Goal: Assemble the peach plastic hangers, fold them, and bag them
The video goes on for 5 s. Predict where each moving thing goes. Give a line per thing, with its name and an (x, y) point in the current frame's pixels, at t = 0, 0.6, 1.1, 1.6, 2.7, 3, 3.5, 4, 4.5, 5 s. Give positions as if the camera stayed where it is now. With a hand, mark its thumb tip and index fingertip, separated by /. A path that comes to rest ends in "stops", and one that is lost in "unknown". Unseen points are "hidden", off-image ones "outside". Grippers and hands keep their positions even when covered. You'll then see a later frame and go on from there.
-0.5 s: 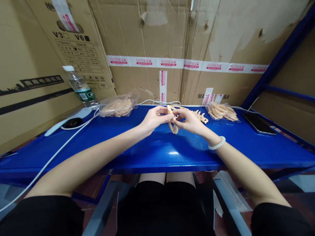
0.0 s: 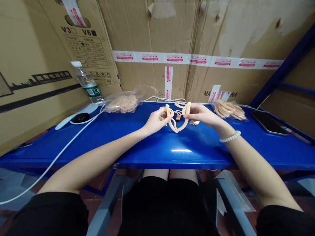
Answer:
peach folding hanger: (176, 123) (170, 121) (167, 129) (165, 132) (165, 132) (168, 132) (168, 131) (168, 131) (166, 124) (168, 119)
long peach hanger arm: hidden hidden (188, 107) (188, 111) (203, 96) (207, 103) (216, 106) hidden hidden hidden
left hand: (173, 116)/(172, 114) (165, 110)/(166, 104) (176, 120)/(176, 121) (180, 124)/(179, 127) (179, 121)/(179, 124) (175, 120)/(176, 119) (172, 119)/(175, 116) (171, 118)/(175, 116) (167, 112)/(171, 109) (169, 111)/(171, 113)
right hand: (183, 117)/(184, 115) (187, 113)/(193, 111) (180, 121)/(185, 115) (177, 124)/(180, 123) (193, 107)/(194, 110) (204, 111)/(207, 111) (205, 113)/(207, 111) (206, 116)/(200, 119) (179, 124)/(171, 120) (172, 128)/(170, 128)

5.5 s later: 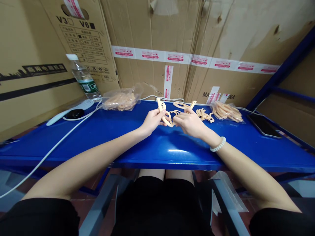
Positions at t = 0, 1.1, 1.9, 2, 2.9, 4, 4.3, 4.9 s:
peach folding hanger: (165, 115) (169, 125) (167, 115) (167, 115) (167, 118) (158, 128) stops
short peach hanger arm: (190, 109) (198, 117) hidden hidden hidden hidden hidden (198, 117)
left hand: (167, 110)/(168, 114) (172, 119)/(173, 123) (168, 117)/(170, 110) (167, 117)/(169, 111) (166, 117)/(170, 113) (168, 118)/(167, 117) (167, 115)/(168, 114) (165, 108)/(163, 115)
right hand: (177, 122)/(177, 126) (204, 118)/(198, 121) (180, 124)/(172, 121) (180, 124)/(174, 123) (179, 113)/(176, 109) (174, 118)/(179, 124) (173, 118)/(179, 124) (207, 105)/(203, 107)

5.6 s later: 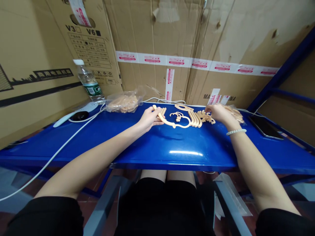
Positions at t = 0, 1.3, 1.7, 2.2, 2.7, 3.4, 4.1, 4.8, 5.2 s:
peach folding hanger: (166, 121) (160, 116) (156, 118) (150, 106) (154, 115) (157, 116) stops
left hand: (160, 107)/(160, 111) (173, 121)/(174, 118) (172, 122)/(173, 121) (168, 117)/(167, 120) (158, 119)/(158, 120) (160, 121)/(164, 120) (162, 122)/(166, 123) (162, 120)/(165, 121) (161, 115)/(163, 116)
right hand: (212, 112)/(205, 112) (176, 120)/(177, 120) (174, 122)/(174, 122) (175, 123)/(174, 121) (179, 115)/(176, 116) (200, 113)/(196, 109) (207, 119)/(204, 118) (193, 114)/(191, 114) (184, 108)/(185, 105)

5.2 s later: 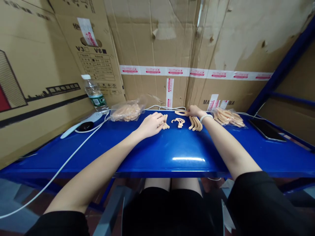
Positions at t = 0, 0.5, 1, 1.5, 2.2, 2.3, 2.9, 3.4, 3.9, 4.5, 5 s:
peach folding hanger: (183, 113) (182, 108) (178, 133) (177, 130) (172, 133) (172, 134) (170, 143) (170, 145) (169, 142) (167, 135) (168, 133)
long peach hanger arm: hidden hidden hidden hidden (197, 116) (196, 116) (196, 126) (194, 136) (199, 134) (215, 114) (216, 115)
left hand: (162, 122)/(165, 123) (163, 119)/(167, 117) (176, 128)/(175, 122) (174, 127)/(174, 124) (172, 120)/(170, 125) (178, 125)/(175, 129) (179, 135)/(181, 138) (179, 134)/(175, 141) (180, 133)/(177, 141) (174, 125)/(176, 127) (170, 119)/(173, 122)
right hand: (184, 114)/(185, 111) (183, 107)/(185, 107) (184, 130)/(181, 126) (184, 127)/(182, 123) (188, 124)/(189, 120) (187, 127)/(187, 122) (183, 133)/(182, 133) (186, 133)/(181, 138) (188, 129)/(184, 133) (210, 119)/(213, 119) (209, 117)/(211, 116)

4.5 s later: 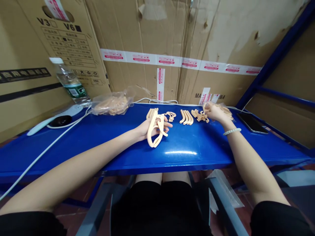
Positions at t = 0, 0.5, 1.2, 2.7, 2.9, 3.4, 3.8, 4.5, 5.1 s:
peach folding hanger: (156, 129) (157, 127) (161, 126) (163, 129) (163, 129) (162, 126) (161, 125) (159, 119) (162, 116)
short peach hanger arm: hidden hidden (165, 118) (190, 117) stops
left hand: (164, 118)/(166, 120) (160, 111)/(163, 114) (161, 111)/(167, 117) (163, 122)/(163, 126) (163, 122)/(163, 126) (160, 118)/(162, 124) (160, 117)/(161, 122) (160, 120)/(162, 119) (162, 117)/(163, 116)
right hand: (202, 112)/(204, 112) (201, 111)/(202, 110) (168, 135)/(166, 136) (196, 117)/(193, 118) (197, 120)/(193, 122) (194, 121)/(191, 122) (193, 121)/(190, 120) (188, 119)/(181, 114) (171, 114)/(171, 111)

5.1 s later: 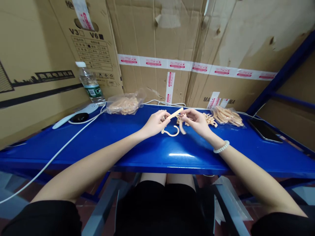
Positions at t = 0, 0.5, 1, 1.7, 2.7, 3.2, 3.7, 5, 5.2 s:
peach folding hanger: (171, 119) (167, 127) (166, 128) (160, 127) (165, 122) (165, 120) (161, 121) (154, 118) (155, 118)
long peach hanger arm: (182, 126) (185, 131) (185, 131) (197, 109) hidden hidden hidden hidden hidden
left hand: (171, 120)/(172, 119) (172, 125)/(173, 122) (173, 123)/(169, 126) (166, 117)/(167, 123) (155, 110)/(156, 112) (157, 110)/(154, 107) (174, 127)/(172, 127) (157, 121)/(158, 119) (158, 121)/(159, 121)
right hand: (180, 117)/(180, 114) (177, 122)/(177, 126) (177, 122)/(178, 128) (193, 108)/(192, 112) (191, 116)/(185, 111) (177, 126)/(177, 125) (176, 127)/(177, 128) (182, 118)/(181, 117) (180, 119)/(178, 118)

